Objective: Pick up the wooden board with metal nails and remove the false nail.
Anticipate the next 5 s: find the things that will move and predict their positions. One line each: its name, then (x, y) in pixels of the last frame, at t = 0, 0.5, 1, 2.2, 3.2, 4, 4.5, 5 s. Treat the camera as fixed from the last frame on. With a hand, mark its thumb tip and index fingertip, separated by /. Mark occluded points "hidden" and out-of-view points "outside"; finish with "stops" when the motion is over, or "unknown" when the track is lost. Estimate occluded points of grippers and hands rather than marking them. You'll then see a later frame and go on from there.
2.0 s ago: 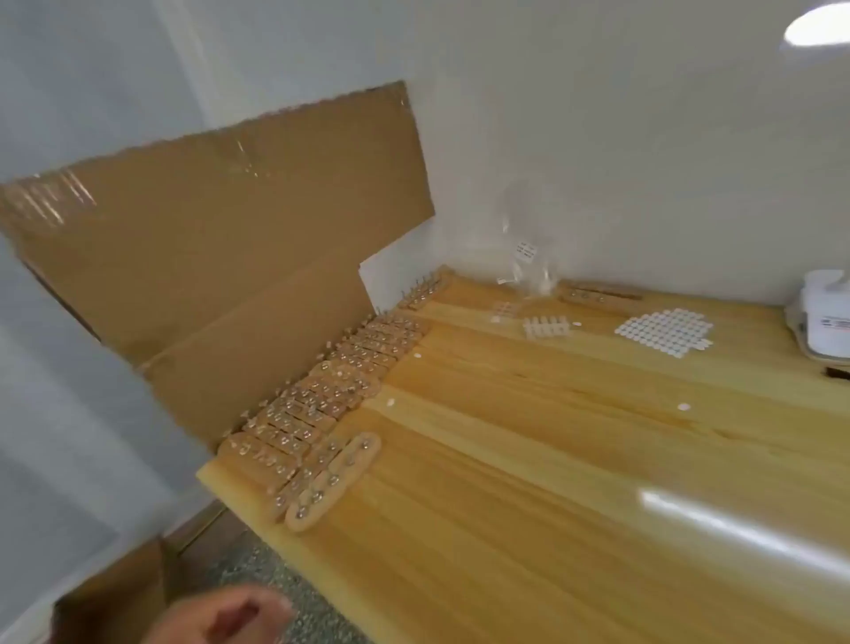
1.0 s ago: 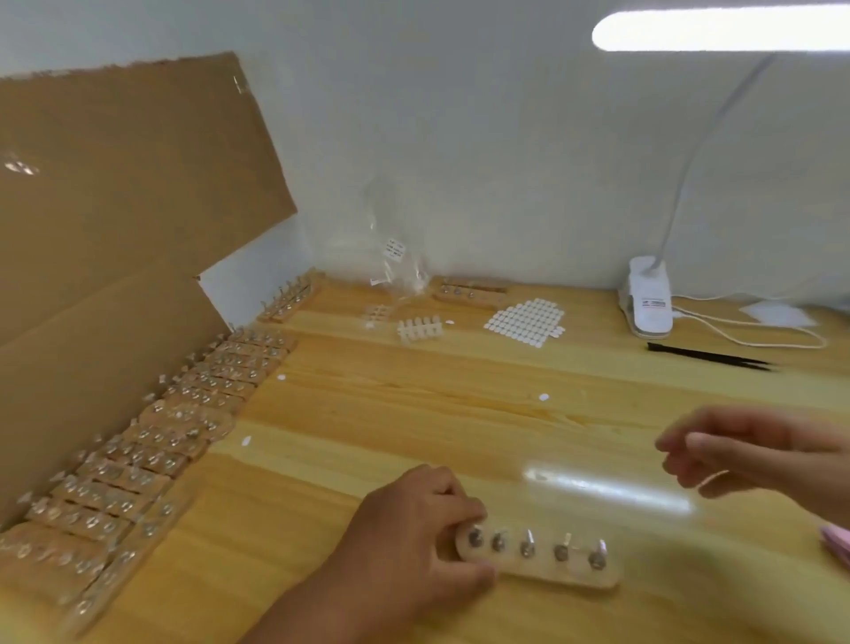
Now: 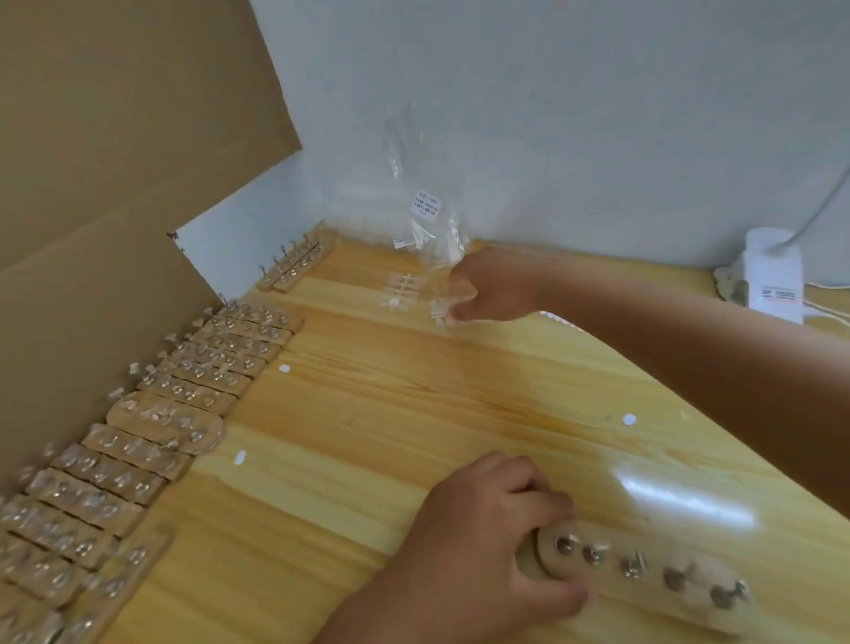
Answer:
oval wooden board with metal pegs: (640, 579) outside outside stops
clear strip of false nails: (448, 308) (710, 486) (769, 533) (809, 572) (818, 576) (822, 578) (810, 569) (772, 543)
metal nail holder peg: (566, 543) outside outside stops
left hand: (596, 593)/(596, 512) outside/(694, 633) outside/(804, 576) outside/(796, 553) outside/(791, 548) outside/(795, 549) outside/(805, 555) outside/(807, 557)
right hand: (445, 308)/(458, 288) (684, 509)/(683, 459) (807, 573)/(793, 534) outside outside outside outside (774, 537)/(775, 534)

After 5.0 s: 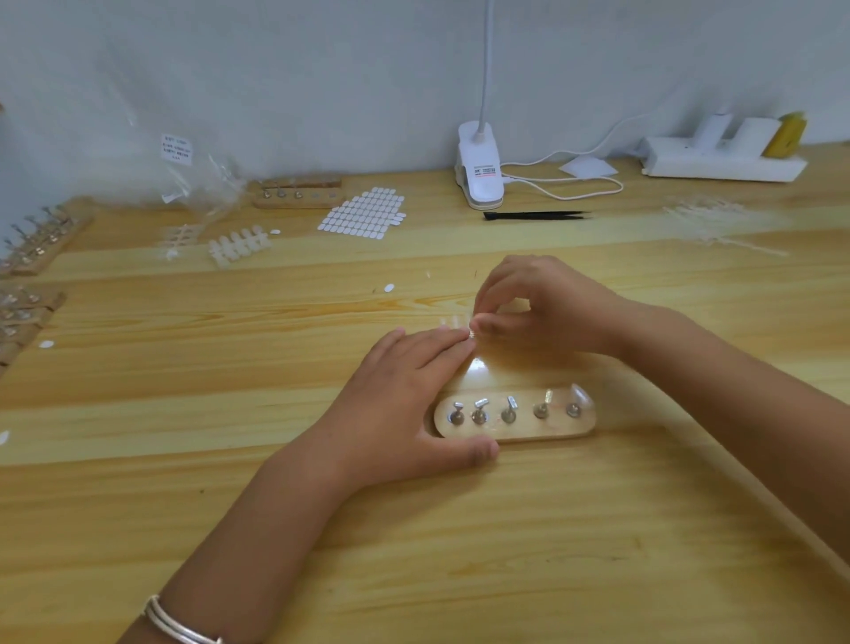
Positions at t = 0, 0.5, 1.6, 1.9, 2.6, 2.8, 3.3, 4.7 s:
clear strip of false nails: (462, 327) (468, 328) (478, 332) (479, 332) (483, 332) (482, 330) (468, 333) (479, 332)
clear false nail: (474, 325) (486, 312) (544, 402) (544, 403) (547, 395) stops
clear false nail: hidden hidden hidden hidden hidden hidden (467, 326) (509, 404)
left hand: (502, 450)/(482, 328) (503, 451)/(481, 328) (502, 450)/(480, 329) (503, 450)/(481, 328) (502, 456)/(473, 308) (503, 455)/(465, 296) (506, 455)/(472, 296) (499, 448)/(484, 329)
right hand: (471, 326)/(477, 326) (493, 318)/(498, 311) (539, 411)/(557, 405) (538, 413)/(552, 413) (501, 336)/(505, 331) (464, 364)/(461, 329) (468, 332)/(468, 323) (503, 426)/(502, 404)

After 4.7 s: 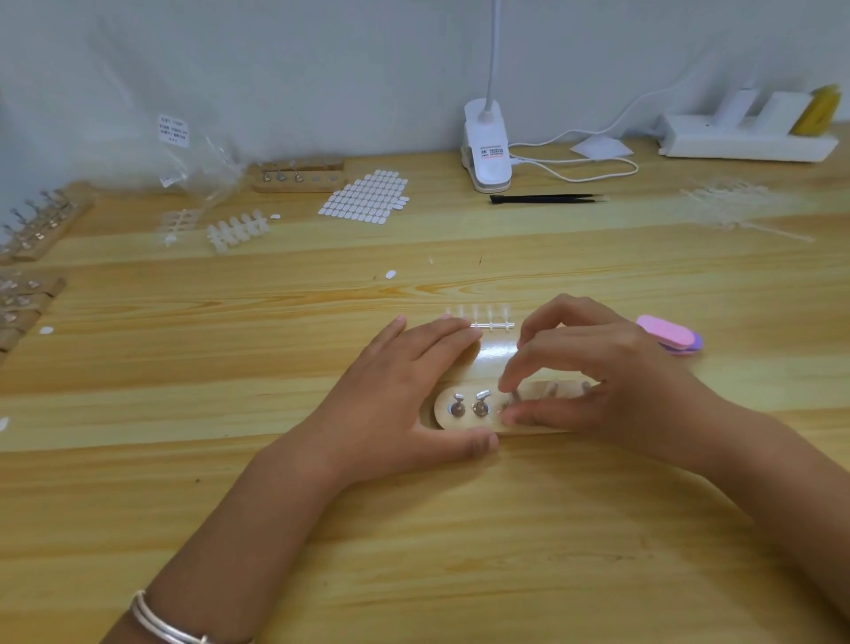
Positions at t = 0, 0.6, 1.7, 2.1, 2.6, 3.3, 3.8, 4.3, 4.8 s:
clear strip of false nails: (482, 321) (483, 322) (461, 321) stops
clear false nail: hidden hidden (471, 308) (485, 335) (483, 391) (466, 394) (482, 394) stops
left hand: (502, 442)/(488, 318) (504, 446)/(486, 300) (498, 439)/(470, 289) (499, 438)/(483, 308) (481, 404)/(487, 392) (478, 406)/(482, 392) (483, 405)/(483, 394) (486, 404)/(485, 394) (484, 402)/(481, 383)
right hand: (505, 420)/(505, 397) (497, 310)/(502, 318) (470, 317)/(482, 318) (487, 345)/(501, 336) (489, 418)/(491, 402) (464, 400)/(473, 394) (482, 396)/(478, 377) (478, 411)/(477, 395) (464, 411)/(463, 393)

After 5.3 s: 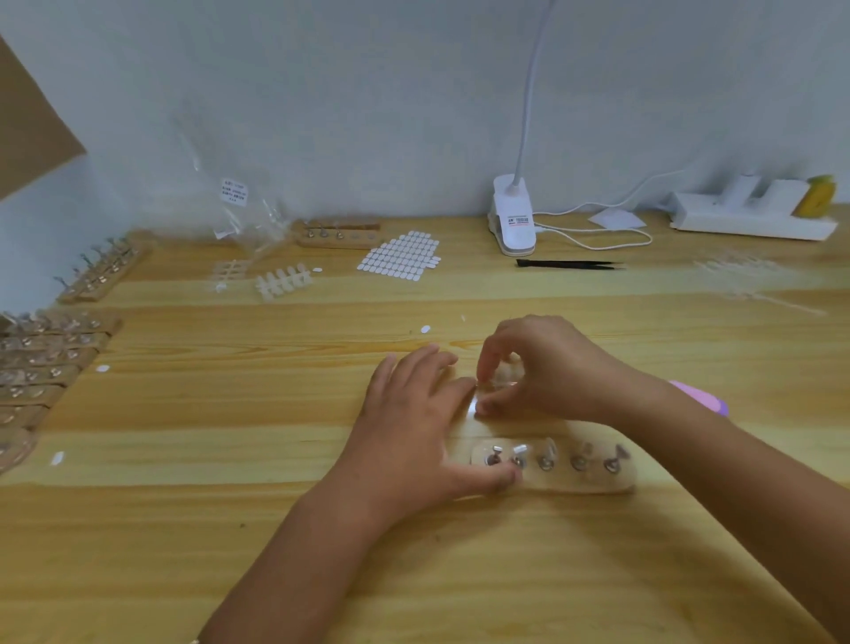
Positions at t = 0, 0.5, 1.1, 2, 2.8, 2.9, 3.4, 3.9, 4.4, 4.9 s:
pink and purple sponge block: (699, 396) (699, 396) (699, 396) (699, 396) (699, 396) (699, 396) (699, 396) (699, 396) (699, 396) (782, 354)
clear false nail: hidden (483, 382) (497, 377) (482, 448) (489, 453) (490, 453) (488, 451) (481, 442) (490, 452) (492, 453)
left hand: (522, 470)/(485, 370) (525, 473)/(494, 373) (528, 478)/(491, 378) (500, 470)/(496, 453) (494, 465)/(498, 450) (495, 465)/(497, 450) (495, 464)/(495, 454) (485, 462)/(487, 453) (498, 468)/(493, 458) (501, 474)/(496, 462)
right hand: (468, 407)/(474, 378) (478, 377)/(481, 377) (503, 380)/(521, 382) (476, 447)/(498, 440) (488, 454)/(502, 452) (491, 451)/(501, 441) (492, 449)/(502, 454) (494, 452)/(493, 447) (623, 383)/(625, 359) (747, 359)/(730, 349)

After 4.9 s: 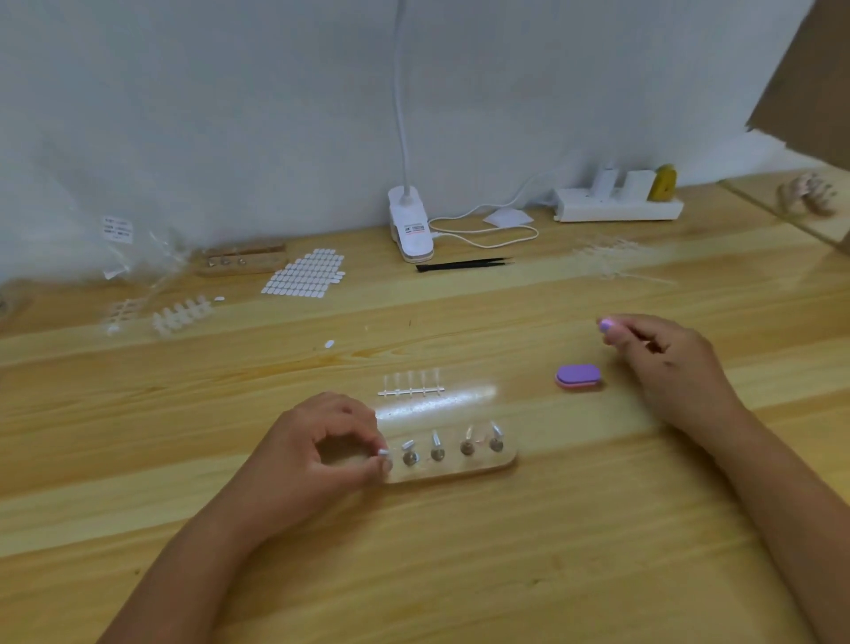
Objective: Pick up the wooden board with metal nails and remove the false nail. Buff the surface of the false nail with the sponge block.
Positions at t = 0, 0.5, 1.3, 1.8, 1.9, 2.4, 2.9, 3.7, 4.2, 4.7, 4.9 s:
pink and purple sponge block: (608, 325) (582, 376) stops
purple and pink sponge block: (579, 376) (560, 377) (466, 382) (461, 415) (456, 410) (448, 406) (444, 410) (453, 395) (440, 412) (462, 388) (460, 387)
metal nail holder peg: (385, 461) (389, 460) (400, 407) (426, 425) (430, 425) (427, 428) (423, 430) (425, 430) (427, 438) (423, 426) (423, 426)
clear false nail: (382, 453) (388, 455) (401, 402) (425, 411) (429, 410) (422, 410) (423, 411) stops
left hand: (392, 470)/(387, 460) (398, 463)/(397, 463) (399, 419)/(411, 413) (431, 433)/(443, 395) (436, 433)/(442, 379) (439, 441)/(433, 386) (432, 444)/(432, 391) (439, 443)/(425, 397) (442, 451)/(431, 406) (433, 444)/(429, 398) (436, 436)/(437, 398)
right hand: (605, 332)/(592, 325) (560, 389)/(558, 372) (476, 390)/(456, 358) (457, 420)/(434, 383) (452, 418)/(440, 373) (457, 415)/(440, 377) (453, 413)/(438, 389) (462, 401)/(452, 373) (451, 411)/(435, 391) (467, 395)/(459, 364) (468, 392)/(460, 366)

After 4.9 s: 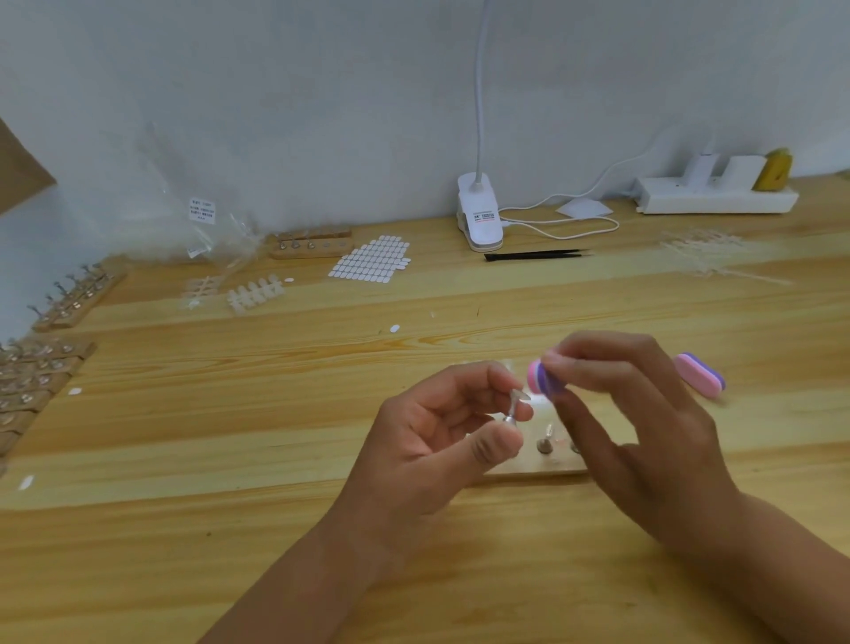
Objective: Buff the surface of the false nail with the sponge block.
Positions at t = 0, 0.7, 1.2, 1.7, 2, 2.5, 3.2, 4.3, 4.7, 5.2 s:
purple and pink sponge block: (546, 377) (561, 376) (582, 415) (608, 431) (607, 438) (598, 461) (618, 417) (525, 413) (527, 412) (625, 357)
metal nail holder peg: (511, 413) (501, 396) (509, 410) (517, 416) (516, 418) (511, 420) (520, 427) (507, 440) (505, 438) (481, 399)
clear false nail: (519, 394) (514, 387) (524, 400) (527, 403) (521, 407) (517, 412) (525, 402) hidden hidden (495, 388)
left hand: (529, 425)/(527, 385) (506, 407)/(524, 373) (503, 418)/(526, 394) (508, 423)/(522, 421) (513, 423)/(521, 418) (510, 429)/(519, 425) (539, 449)/(524, 389) (525, 451)/(514, 407) (526, 453)/(517, 416) (490, 410)/(498, 382)
right hand: (558, 382)/(552, 351) (570, 378)/(568, 341) (539, 419)/(537, 397) (552, 394)/(544, 391) (542, 401)/(534, 397) (529, 407)/(533, 411) (543, 411)/(539, 405) (533, 409)/(532, 382) (534, 405)/(529, 380) (609, 373)/(612, 345)

